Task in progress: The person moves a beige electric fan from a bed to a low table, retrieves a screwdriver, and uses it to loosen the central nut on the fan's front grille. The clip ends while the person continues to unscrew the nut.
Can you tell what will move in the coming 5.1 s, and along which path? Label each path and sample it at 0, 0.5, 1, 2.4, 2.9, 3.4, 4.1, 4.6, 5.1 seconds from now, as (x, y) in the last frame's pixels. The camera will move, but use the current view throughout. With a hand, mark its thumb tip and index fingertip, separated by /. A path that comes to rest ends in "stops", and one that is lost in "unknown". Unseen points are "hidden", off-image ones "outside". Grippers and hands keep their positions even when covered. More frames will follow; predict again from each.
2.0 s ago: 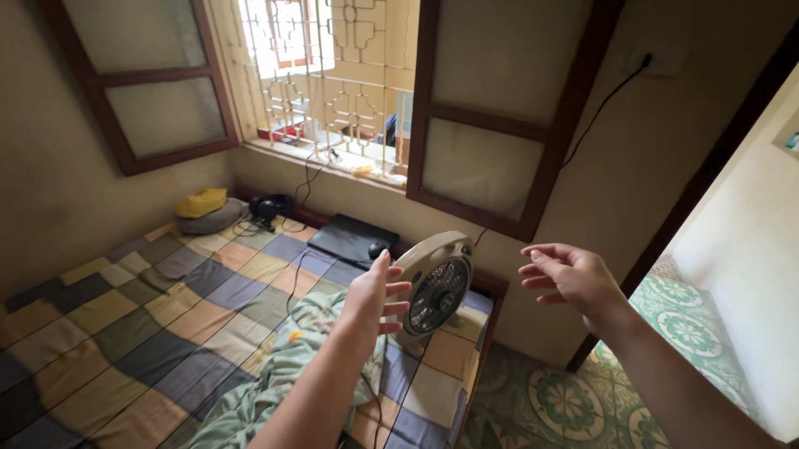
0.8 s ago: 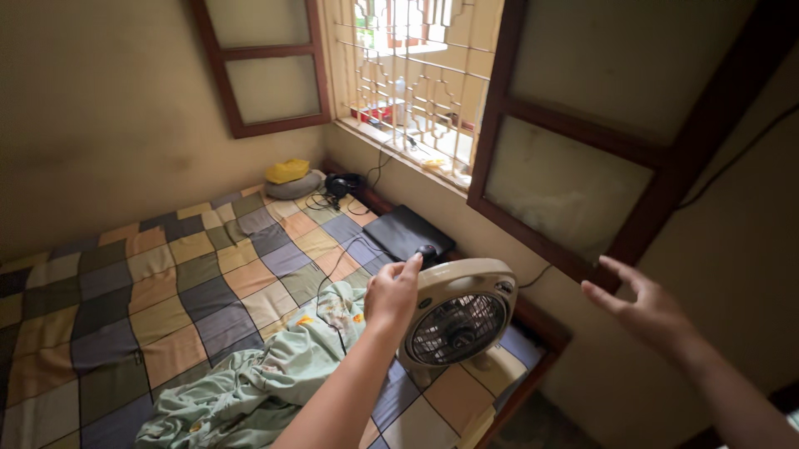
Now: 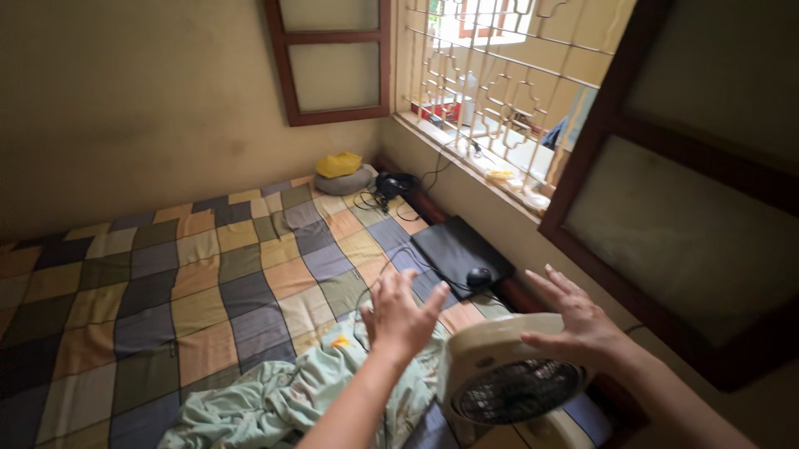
beige electric fan: (514, 372) (514, 372) (514, 372) (516, 350) (519, 350) (526, 354) (477, 362) (435, 358) (379, 395)
left hand: (445, 291)/(412, 274) (464, 333)/(427, 292) (473, 351)/(434, 291) (465, 357)/(464, 332) (463, 355)/(462, 328) (475, 384)/(469, 343) (445, 390)/(426, 338) (420, 353)/(402, 306) (370, 376)/(356, 337)
right hand: (527, 345)/(530, 272) (533, 366)/(529, 288) (528, 345)/(509, 277) (527, 350)/(502, 317) (532, 349)/(507, 321) (530, 369)/(513, 325) (476, 370)/(457, 323) (428, 354)/(417, 293) (372, 381)/(350, 324)

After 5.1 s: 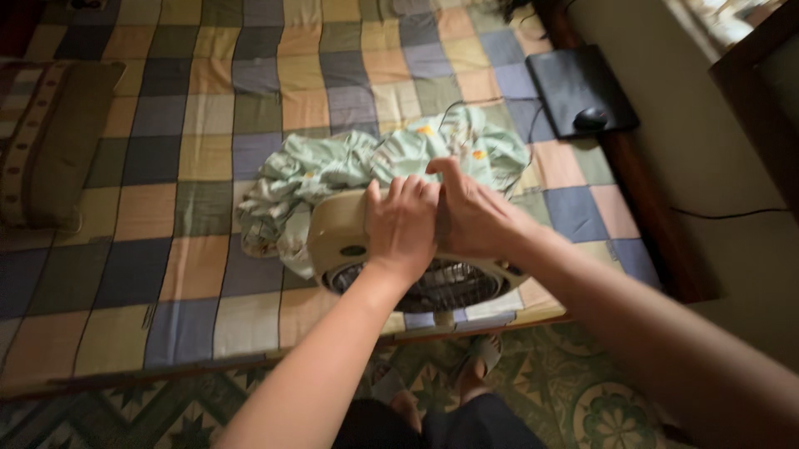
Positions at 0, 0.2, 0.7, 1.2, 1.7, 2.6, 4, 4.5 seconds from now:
beige electric fan: (422, 249) (409, 252) (424, 288) (431, 290) (434, 299) (430, 286) (412, 275) (408, 276)
black fan power cord: (487, 102) (487, 102) (487, 102) (487, 102) (487, 102) (487, 102) (525, 166) (497, 179)
left hand: (428, 230)/(433, 187) (425, 229)/(432, 194) (431, 274)/(426, 233) (430, 282)/(427, 240) (423, 282)/(427, 250) (472, 270)/(460, 280) (475, 258)/(462, 271) (450, 244)/(443, 265)
right hand: (425, 235)/(431, 167) (425, 245)/(428, 182) (425, 287)/(421, 212) (530, 270)/(534, 261) (537, 261)/(534, 248) (521, 275)/(516, 258) (530, 298)/(522, 287) (545, 268)/(538, 267)

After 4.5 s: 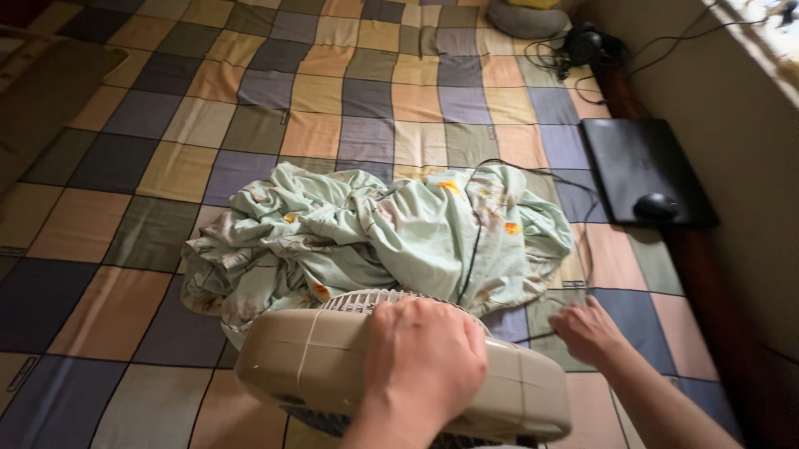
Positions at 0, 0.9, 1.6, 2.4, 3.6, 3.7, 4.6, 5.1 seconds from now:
beige electric fan: (406, 374) outside outside hidden hidden hidden hidden hidden
black fan power cord: (587, 237) (574, 333) (726, 443) outside outside outside outside (767, 65)
left hand: (468, 317)/(456, 346) (473, 327)/(464, 355) (500, 357)/(480, 333) (600, 407)/(560, 305) outside/(755, 228) (791, 235)/(740, 228) (579, 220)/(571, 259) (483, 203)/(487, 228)
right hand: (571, 333)/(562, 331) (591, 274)/(584, 281) (653, 285)/(639, 304) (691, 295)/(680, 302) outside outside outside outside

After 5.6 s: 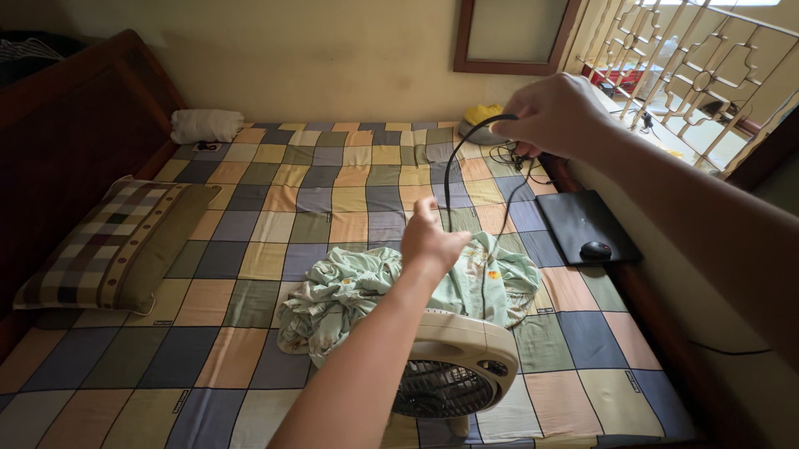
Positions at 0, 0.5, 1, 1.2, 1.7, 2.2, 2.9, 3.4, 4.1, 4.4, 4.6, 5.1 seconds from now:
black fan power cord: (459, 145) (447, 163) (467, 164) (469, 173) (465, 190) (483, 207) (497, 230) (472, 239) (468, 262) (470, 272) (463, 278) (444, 288)
left hand: (464, 235)/(430, 203) (512, 237)/(470, 192) (506, 239)/(467, 202) (484, 244)/(473, 239) (438, 240)/(438, 243) (438, 231)/(439, 235) (445, 238)/(443, 240) (461, 243)/(465, 235) (441, 272)/(444, 252) (416, 304)/(423, 300) (415, 295)/(416, 293) (403, 293)/(402, 291)
right hand: (500, 131)/(507, 127) (468, 123)/(461, 115) (466, 78)/(467, 81) (485, 54)/(482, 55) (565, 117)/(556, 102) (548, 251)/(539, 209) (529, 242)/(528, 170) (467, 273)/(453, 216) (450, 266)/(457, 278) (459, 272)/(466, 291) (474, 274)/(468, 283) (451, 334)/(456, 297)

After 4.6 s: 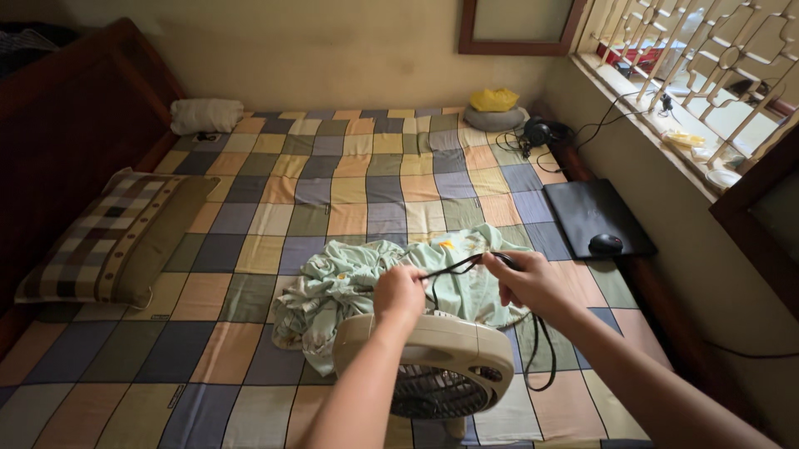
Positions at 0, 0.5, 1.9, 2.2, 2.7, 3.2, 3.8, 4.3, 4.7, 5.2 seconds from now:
beige electric fan: (427, 364) (427, 364) (408, 397) (361, 426) outside (244, 327) (146, 301) outside outside outside
black fan power cord: (474, 261) (455, 271) (418, 323) (406, 325) (398, 338) (365, 316) (327, 292) (251, 288) (245, 281) (214, 251)
left hand: (426, 278)/(426, 276) (413, 277)/(412, 275) (376, 361)/(382, 336) (367, 383)/(379, 325) (356, 393)/(370, 349) (343, 351)/(346, 314) (327, 346)/(328, 301) (234, 323)/(245, 292) (167, 287)/(171, 251) (121, 258)/(133, 231)
right hand: (487, 258)/(480, 266) (463, 318)/(467, 280) (439, 353)/(412, 302) (431, 354)/(430, 315) (422, 362)/(423, 332) (369, 345)/(377, 312) (337, 332)/(335, 295) (260, 316)/(259, 284) (207, 270)/(186, 242) (170, 240)/(159, 220)

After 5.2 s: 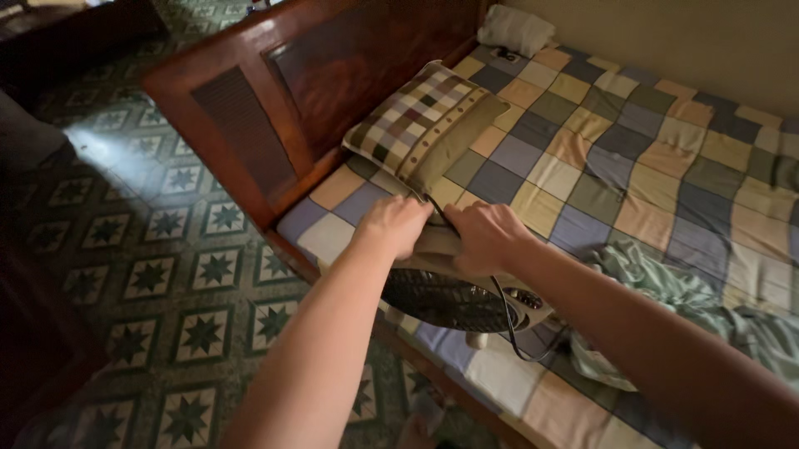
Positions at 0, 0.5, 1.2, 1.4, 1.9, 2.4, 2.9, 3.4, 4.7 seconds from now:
beige electric fan: (447, 277) (414, 258) (385, 251) (375, 246) (354, 242) (355, 246) (367, 253) (369, 252) (373, 249)
black fan power cord: (499, 297) (457, 281) (422, 282) (411, 282) (384, 282) (378, 295) (388, 304) (387, 297) (393, 295)
left hand: (400, 237)/(419, 211) (368, 228)/(394, 201) (352, 217)/(378, 198) (343, 228)/(375, 198) (325, 235)/(362, 201) (326, 236)/(366, 206) (340, 247)/(378, 213) (350, 248)/(378, 214) (354, 242)/(383, 205)
right hand: (461, 256)/(456, 221) (422, 243)/(421, 209) (394, 240)/(401, 209) (385, 242)/(394, 211) (366, 246)/(382, 215) (364, 249)/(376, 219) (374, 255)/(390, 228) (372, 249)/(396, 220) (385, 250)/(400, 221)

